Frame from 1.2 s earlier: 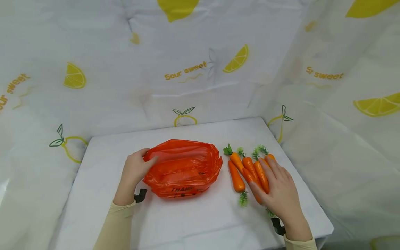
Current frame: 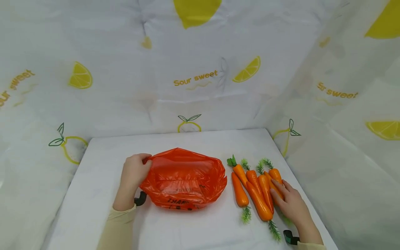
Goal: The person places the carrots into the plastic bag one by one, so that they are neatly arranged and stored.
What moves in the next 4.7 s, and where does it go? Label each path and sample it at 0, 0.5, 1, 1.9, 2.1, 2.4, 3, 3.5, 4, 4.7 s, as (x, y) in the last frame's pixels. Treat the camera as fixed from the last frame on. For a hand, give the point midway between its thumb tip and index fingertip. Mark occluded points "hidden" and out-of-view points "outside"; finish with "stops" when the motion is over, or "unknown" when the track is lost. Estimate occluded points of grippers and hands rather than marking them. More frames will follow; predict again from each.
toy carrot: (276, 178) (280, 180) (283, 182) (254, 157) (232, 154) (197, 162) (176, 179) (177, 186) (178, 187) (180, 188)
right hand: (277, 185) (281, 185) (291, 187) (262, 165) (241, 162) (208, 169) (186, 183) (185, 191) (185, 189) (225, 163)

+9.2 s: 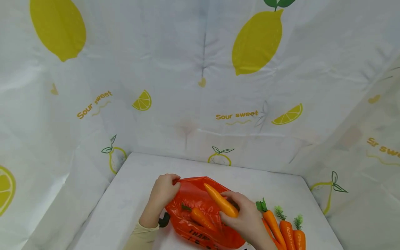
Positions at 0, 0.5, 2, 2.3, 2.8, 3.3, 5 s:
toy carrot: (222, 201) (208, 209) (197, 224) (195, 225) (199, 227) stops
right hand: (224, 205) (210, 213) (200, 226) (203, 221) (244, 204) (280, 208) (296, 238)

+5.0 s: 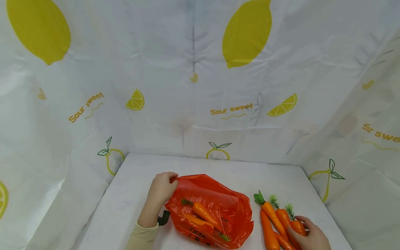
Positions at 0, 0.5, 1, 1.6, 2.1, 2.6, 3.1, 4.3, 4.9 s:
toy carrot: (299, 229) (302, 229) (309, 228) (292, 207) (247, 194) (214, 193) (203, 197) (202, 206) (203, 209)
right hand: (296, 227) (298, 227) (308, 228) (290, 202) (244, 191) (211, 193) (200, 197) (199, 209) (199, 211)

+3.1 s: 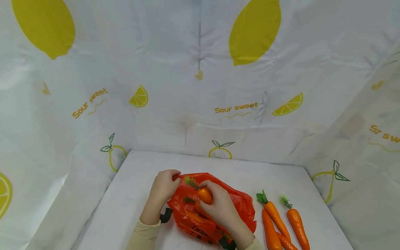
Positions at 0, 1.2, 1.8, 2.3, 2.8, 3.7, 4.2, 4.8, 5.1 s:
toy carrot: (206, 196) (204, 205) (205, 208) (206, 207) (206, 206) (214, 210) stops
right hand: (202, 196) (202, 207) (201, 209) (202, 209) (200, 207) (216, 194) (238, 190) (255, 201) (261, 211)

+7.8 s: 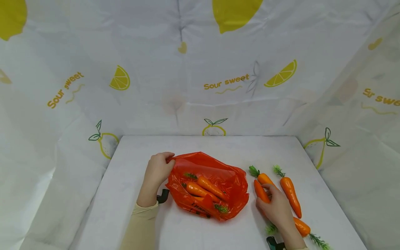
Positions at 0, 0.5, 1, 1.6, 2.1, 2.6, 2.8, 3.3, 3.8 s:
toy carrot: (263, 194) (269, 188) (266, 178) (248, 171) (231, 169) (210, 176) (204, 177) (197, 181) (196, 183)
right hand: (265, 193) (271, 187) (266, 177) (250, 169) (232, 170) (210, 176) (204, 179) (199, 182) (198, 185)

